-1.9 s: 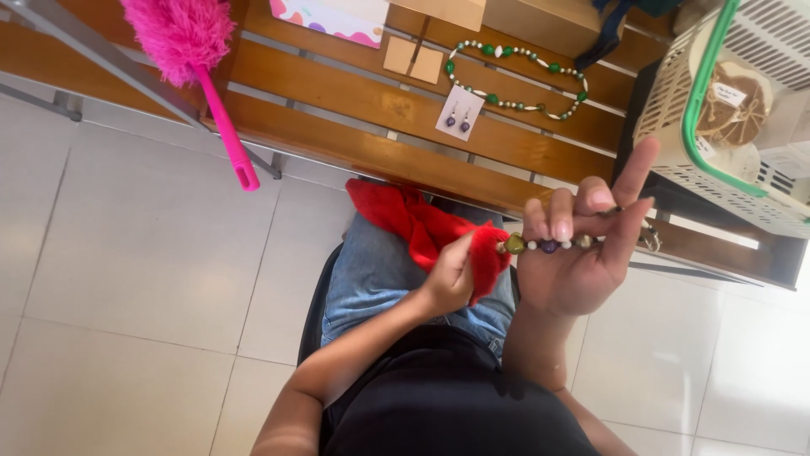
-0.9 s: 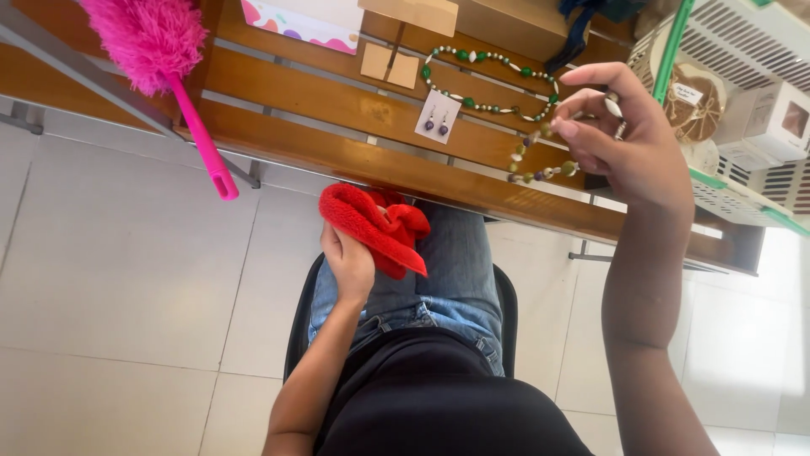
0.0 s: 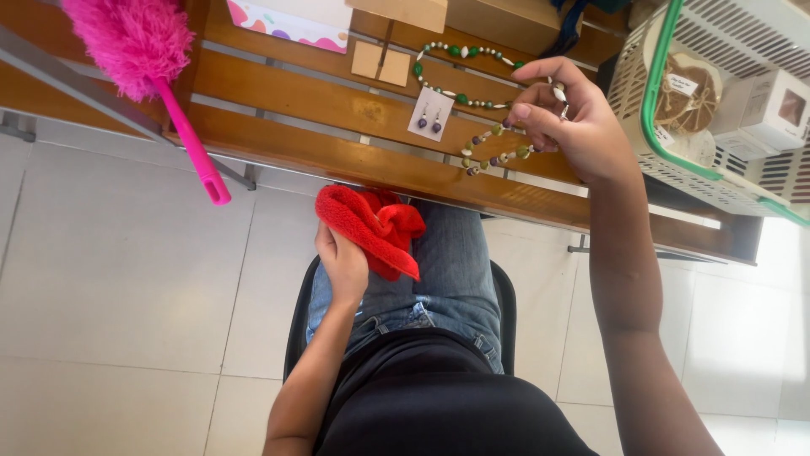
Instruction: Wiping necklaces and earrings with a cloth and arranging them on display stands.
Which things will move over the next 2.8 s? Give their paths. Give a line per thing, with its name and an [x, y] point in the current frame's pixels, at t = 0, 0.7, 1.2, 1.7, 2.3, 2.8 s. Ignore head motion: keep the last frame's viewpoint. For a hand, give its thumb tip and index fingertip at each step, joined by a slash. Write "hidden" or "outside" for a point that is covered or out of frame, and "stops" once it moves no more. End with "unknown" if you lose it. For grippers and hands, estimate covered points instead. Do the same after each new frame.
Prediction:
olive, purple and white beaded necklace: [509, 137] [507, 109] [505, 131] [501, 143] [509, 149] [510, 151]
right hand: [519, 111]/[520, 77] [535, 52]/[542, 24] [536, 96]/[540, 73] [528, 141]/[527, 125] [535, 160]/[533, 150] [535, 160]/[540, 147]

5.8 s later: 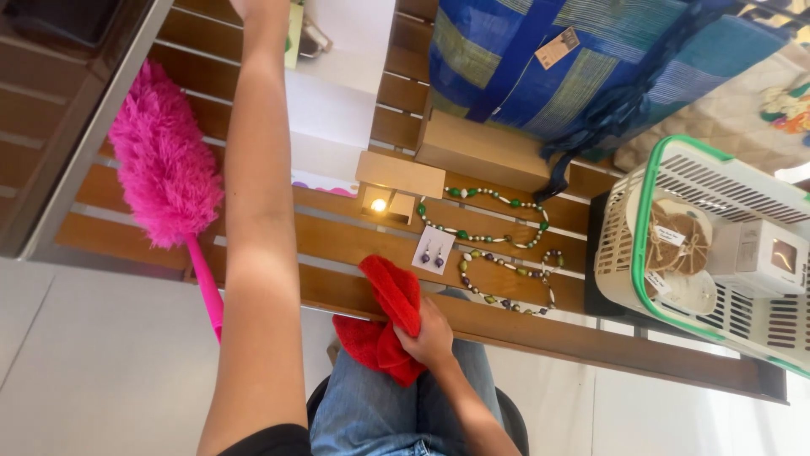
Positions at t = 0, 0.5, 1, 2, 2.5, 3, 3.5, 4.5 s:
yellow card with green earrings: [294, 35] [284, 82] [271, 150] [271, 150] [271, 150] [271, 150] [257, 131] [231, 175]

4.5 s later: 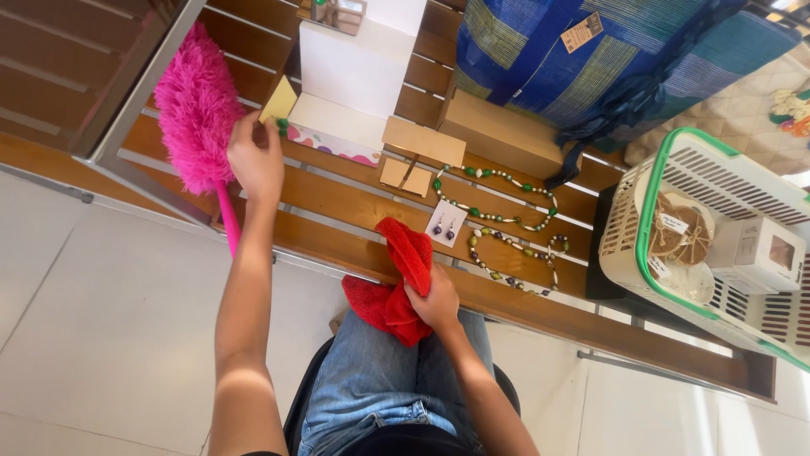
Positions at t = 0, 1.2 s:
red cloth: [396, 284] [410, 350]
yellow card with green earrings: [280, 106] [414, 316]
left hand: [269, 120]/[263, 113] [406, 289]/[428, 267]
right hand: [406, 282]/[416, 260] [456, 304]/[419, 278]

